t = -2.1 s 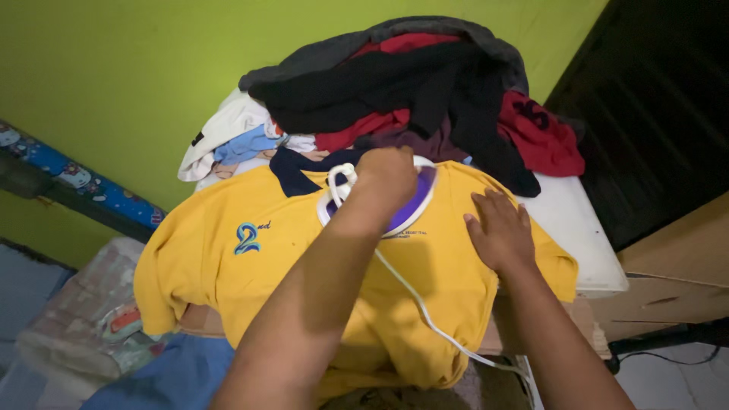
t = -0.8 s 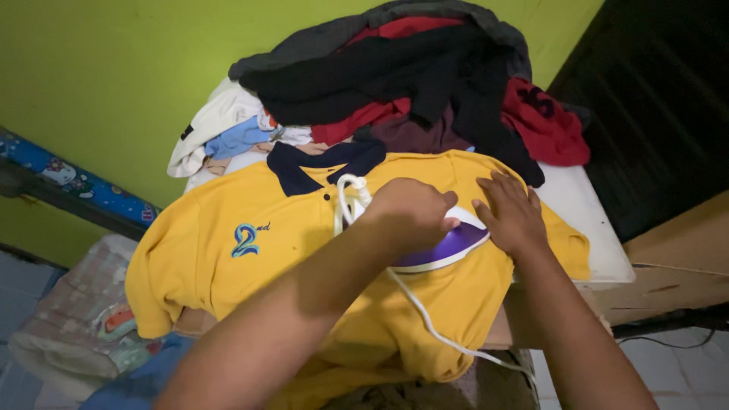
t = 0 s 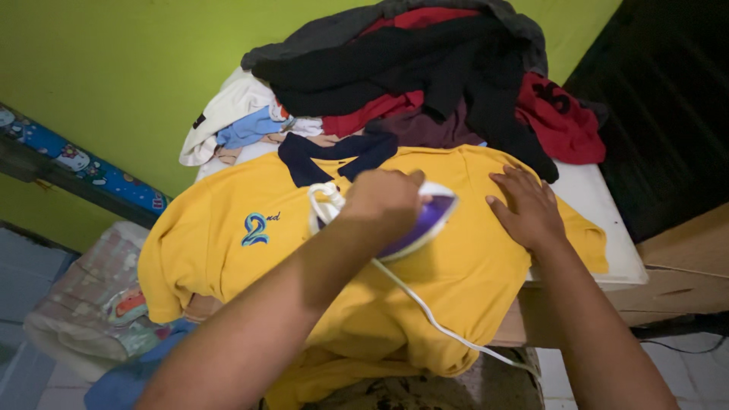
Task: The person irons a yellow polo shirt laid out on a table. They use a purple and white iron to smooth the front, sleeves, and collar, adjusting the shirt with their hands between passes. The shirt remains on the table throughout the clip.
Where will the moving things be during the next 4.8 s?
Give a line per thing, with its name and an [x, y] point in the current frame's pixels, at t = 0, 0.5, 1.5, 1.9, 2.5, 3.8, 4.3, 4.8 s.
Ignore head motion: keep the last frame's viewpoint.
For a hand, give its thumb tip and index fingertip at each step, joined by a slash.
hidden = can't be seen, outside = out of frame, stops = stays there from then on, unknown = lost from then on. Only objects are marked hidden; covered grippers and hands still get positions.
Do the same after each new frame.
purple and white iron: [393, 222] [404, 235] [410, 173] [403, 175] [403, 192] [412, 239] [441, 246] [404, 208]
left hand: [427, 198]/[412, 187] [419, 226]/[410, 208] [447, 144]/[432, 132] [439, 145]/[424, 134] [441, 165]/[424, 153] [431, 230]/[423, 211] [463, 241]/[454, 221] [435, 189]/[419, 173]

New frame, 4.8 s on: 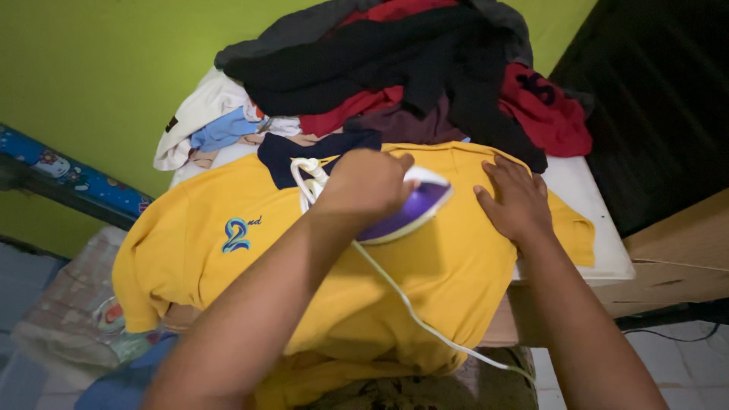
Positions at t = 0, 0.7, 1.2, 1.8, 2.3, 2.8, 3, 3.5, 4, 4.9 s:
purple and white iron: [385, 207] [401, 190] [396, 183] [371, 187] [361, 197] [388, 225] [382, 209] [407, 220] [405, 214] [389, 183]
left hand: [415, 187]/[399, 171] [434, 170]/[421, 155] [436, 149]/[418, 142] [404, 149]/[386, 141] [395, 164]/[377, 155] [405, 216]/[396, 196] [415, 189]/[400, 172] [436, 201]/[422, 185] [442, 194]/[426, 179] [429, 151]/[412, 146]

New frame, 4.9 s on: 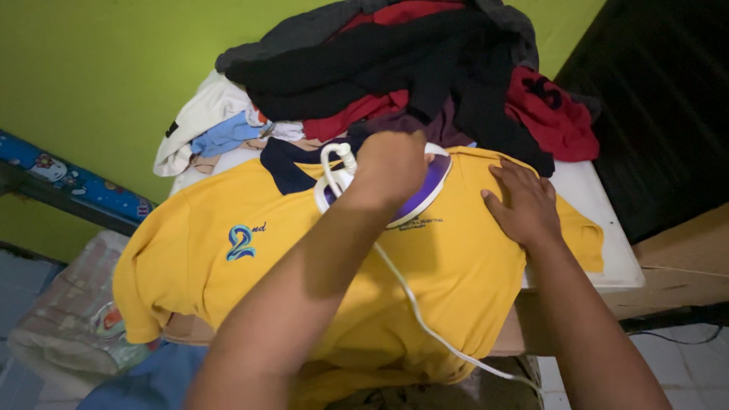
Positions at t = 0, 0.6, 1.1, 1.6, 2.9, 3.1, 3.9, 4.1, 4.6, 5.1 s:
purple and white iron: [393, 187] [407, 193] [399, 193] [432, 225] [402, 188] [402, 186] [357, 204] stops
left hand: [434, 155]/[417, 149] [441, 170]/[426, 155] [437, 165]/[420, 153] [458, 216]/[445, 196] [439, 152]/[419, 144] [439, 154]/[418, 143] [387, 164]/[378, 157] [388, 156]/[367, 151] [401, 155]/[398, 128] [279, 235]/[278, 208]
right hand: [486, 194]/[496, 167] [486, 195]/[497, 167] [487, 193]/[496, 167] [488, 194]/[498, 167] [489, 192]/[498, 166] [490, 192]/[499, 172] [408, 251]/[410, 217] [405, 251]/[411, 206] [421, 233]/[432, 202] [371, 167]/[374, 138]

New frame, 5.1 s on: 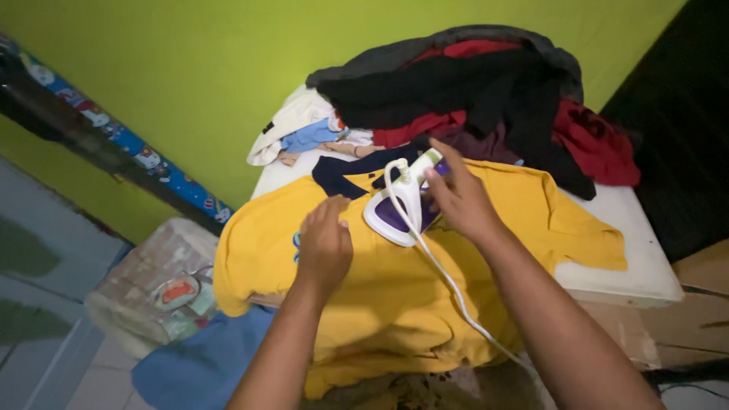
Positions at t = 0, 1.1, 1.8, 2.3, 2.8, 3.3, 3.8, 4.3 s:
purple and white iron: [408, 202] [471, 224] [452, 223] [454, 221] [447, 211] [444, 222] [454, 239] [441, 211]
left hand: [343, 223]/[345, 199] [372, 223]/[368, 192] [361, 223]/[363, 195] [363, 225]/[362, 194] stops
right hand: [428, 173]/[434, 149] [462, 209]/[477, 179] [415, 215]/[453, 199] [417, 214]/[455, 197] [411, 204]/[447, 189] [413, 224]/[445, 201] [424, 243]/[452, 216] [409, 207]/[444, 189]

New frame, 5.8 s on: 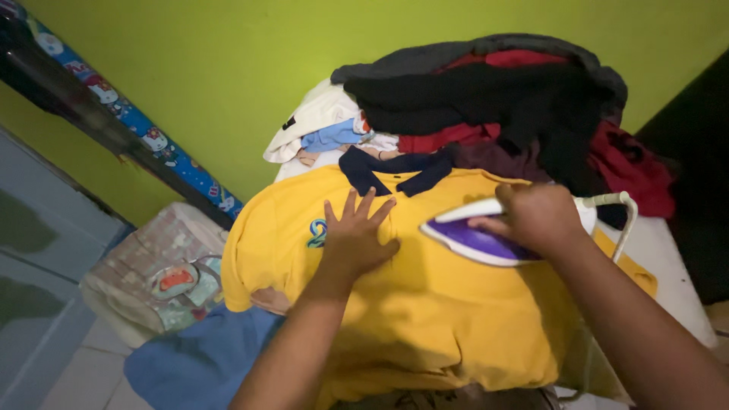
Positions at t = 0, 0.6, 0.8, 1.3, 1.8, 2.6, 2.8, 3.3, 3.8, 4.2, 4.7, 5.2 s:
purple and white iron: [503, 231] [489, 234] [488, 253] [509, 269] [498, 222] [484, 218] [485, 251] [476, 243] [499, 213] [527, 242] [662, 245] outside
left hand: [398, 245]/[393, 199] [393, 240]/[391, 198] [391, 240]/[390, 199] [391, 239]/[392, 198] [391, 239]/[390, 197] [389, 239]/[389, 198] [387, 240]/[389, 198] [387, 236]/[388, 196] [387, 236]/[390, 195] [391, 235]/[395, 196] [524, 287]/[526, 244] [534, 294]/[539, 247]
right hand: [473, 224]/[511, 207] [455, 230]/[490, 208] [458, 256]/[491, 225] [475, 270]/[507, 242] [462, 208]/[501, 196] [450, 210]/[486, 193] [455, 251]/[489, 227] [437, 231]/[476, 216] [462, 191]/[500, 187] [486, 217]/[526, 212] [666, 219]/[711, 223] outside

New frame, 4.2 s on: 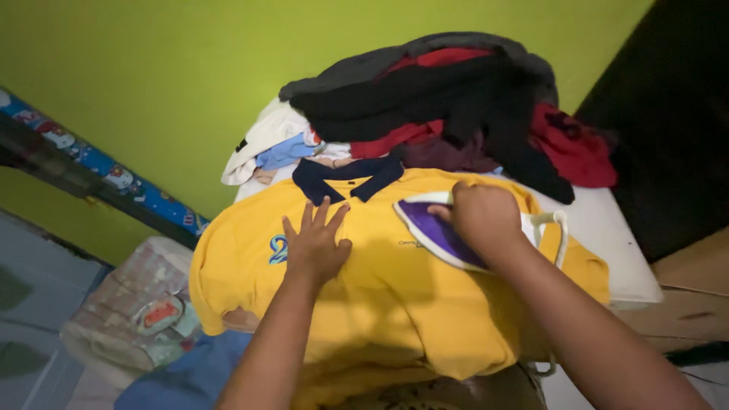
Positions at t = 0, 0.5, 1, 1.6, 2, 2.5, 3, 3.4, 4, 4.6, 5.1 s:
purple and white iron: [465, 230] [578, 214] [653, 179] [648, 172] [657, 176] [664, 185] [658, 191] stops
yellow polo shirt: [376, 271] [376, 271] [376, 271] [376, 271] [376, 271] [376, 271] [380, 266] [392, 278] [404, 290] [464, 285] [473, 274]
left hand: [346, 243]/[346, 205] [475, 273]/[471, 232] [483, 278]/[482, 233] [486, 278]/[482, 232] [485, 279]/[480, 233] [485, 280]/[481, 233] [485, 290]/[484, 245] [493, 334]/[508, 320] [306, 225]/[302, 190] [339, 243]/[322, 231] [329, 253]/[323, 235]
right hand: [429, 212]/[465, 203] [578, 191]/[617, 189] [679, 175]/[691, 187] [678, 170]/[673, 190] [688, 180]/[679, 191] [696, 194]/[681, 203] [599, 231]/[624, 220] [425, 224]/[454, 176] [475, 215]/[474, 205] [519, 197]/[512, 165] [439, 225]/[455, 193]

